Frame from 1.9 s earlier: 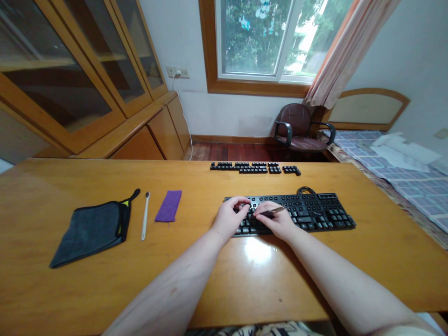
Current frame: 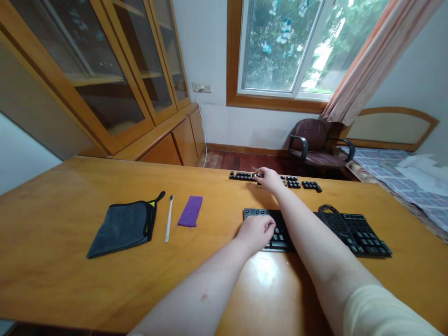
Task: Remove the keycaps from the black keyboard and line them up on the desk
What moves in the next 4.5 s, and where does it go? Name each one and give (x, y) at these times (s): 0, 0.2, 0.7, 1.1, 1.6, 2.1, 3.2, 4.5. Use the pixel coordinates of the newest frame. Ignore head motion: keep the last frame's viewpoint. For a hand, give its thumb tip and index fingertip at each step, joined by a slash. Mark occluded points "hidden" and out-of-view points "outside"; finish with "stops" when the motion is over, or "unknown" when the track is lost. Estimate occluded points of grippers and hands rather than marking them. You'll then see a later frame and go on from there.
right hand: (256, 178)/(257, 175) (256, 183)/(257, 179) (254, 186)/(255, 180) (254, 184)/(254, 183) (256, 183)/(255, 183) (255, 181)/(255, 182) (255, 187)/(255, 186) (256, 184)/(257, 181)

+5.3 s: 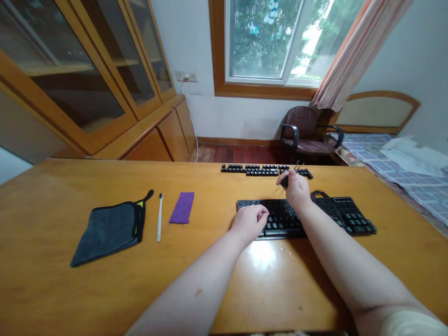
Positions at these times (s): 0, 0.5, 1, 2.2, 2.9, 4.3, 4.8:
black wire keycap puller: (286, 181) (279, 200) (274, 205) (277, 206) (280, 200) (280, 212) (281, 213)
left hand: (266, 215)/(270, 216) (267, 217)/(270, 215) (266, 219)/(269, 215) (268, 221)/(269, 216) (266, 215)/(266, 205) (260, 205)/(264, 204) (257, 204)/(261, 203)
right hand: (291, 171)/(276, 183) (276, 196)/(274, 205) (270, 203)/(268, 209) (271, 202)/(273, 210) (269, 203)/(269, 206) (267, 214)/(263, 211) (269, 217)/(263, 211)

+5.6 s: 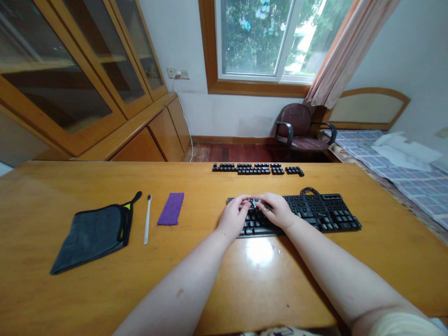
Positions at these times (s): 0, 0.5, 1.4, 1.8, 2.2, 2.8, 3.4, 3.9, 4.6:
black wire keycap puller: (267, 207) (269, 193) hidden hidden hidden hidden hidden hidden (268, 193)
black keycap: (252, 200) (257, 187) (235, 173) stops
left hand: (248, 203)/(251, 199) (248, 205)/(250, 204) (251, 210)/(254, 212) stops
right hand: (258, 205)/(252, 199) (255, 191)/(255, 186) (235, 176)/(237, 171) (234, 175)/(235, 174) (234, 173)/(235, 174) (235, 175)/(237, 172) (237, 174)/(238, 172) (272, 148)/(259, 152) (265, 193)/(260, 194)

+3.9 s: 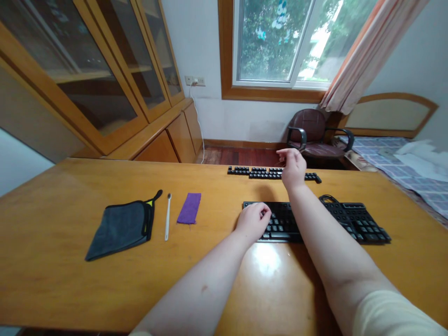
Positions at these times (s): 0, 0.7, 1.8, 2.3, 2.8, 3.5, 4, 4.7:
black wire keycap puller: hidden (286, 198) (276, 205) (275, 208) (276, 211) (280, 210) stops
left hand: (268, 213)/(270, 216) (269, 215)/(271, 213) (272, 222)/(272, 211) (272, 222)/(272, 212) (273, 223)/(272, 214) (272, 221)/(270, 211) (272, 214)/(269, 210) (266, 211)/(268, 204)
right hand: (292, 153)/(278, 156) (282, 197)/(276, 198) (273, 205)/(271, 211) (271, 210)/(269, 212) (268, 213)/(272, 216) (268, 212)/(268, 213) (270, 214)/(268, 214) (269, 212)/(266, 210)

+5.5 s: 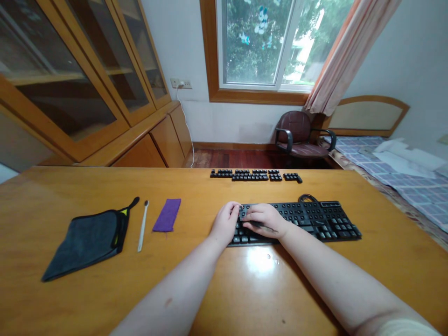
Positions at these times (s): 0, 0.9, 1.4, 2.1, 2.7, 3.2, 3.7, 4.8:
black wire keycap puller: (258, 224) (258, 202) hidden hidden hidden hidden hidden (255, 202)
black keycap: (239, 208) (244, 198) (228, 178) stops
left hand: (238, 207)/(241, 209) (241, 210)/(245, 208) (243, 212)/(248, 212) (243, 212)/(248, 211) (243, 213)/(248, 211) (243, 213)/(248, 212) (243, 213)/(248, 212) (239, 217)/(248, 210)
right hand: (249, 227)/(244, 225) (247, 201)/(246, 196) (230, 178)/(231, 174) (230, 181)/(232, 179) (232, 180)/(234, 177) (235, 181)/(237, 178) (232, 180)/(234, 178) (252, 199)/(252, 209)

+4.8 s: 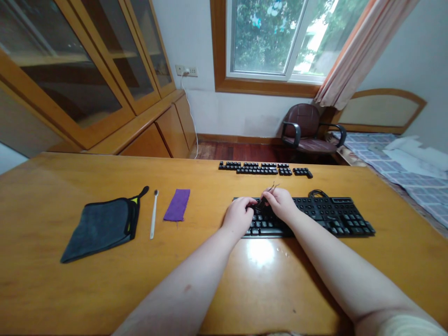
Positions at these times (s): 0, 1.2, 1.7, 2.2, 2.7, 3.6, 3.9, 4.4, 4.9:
black wire keycap puller: (266, 195) (260, 202) (261, 202) (259, 204) (262, 207) (271, 197) (269, 197) (264, 201) (269, 201)
left hand: (249, 210)/(258, 204) (250, 209)/(257, 206) (249, 210)/(257, 206) (250, 210)/(257, 206) (251, 211)/(259, 207) (258, 209)/(258, 203) (260, 210)/(259, 205) (259, 208)/(259, 204) (256, 206)/(257, 201)
right hand: (263, 192)/(262, 202) (254, 204)/(253, 207) (255, 204)/(255, 209) (251, 207)/(254, 207) (252, 210)/(256, 211) (261, 197)/(260, 202) (259, 199)/(259, 204) (254, 205)/(254, 209) (259, 202)/(254, 204)

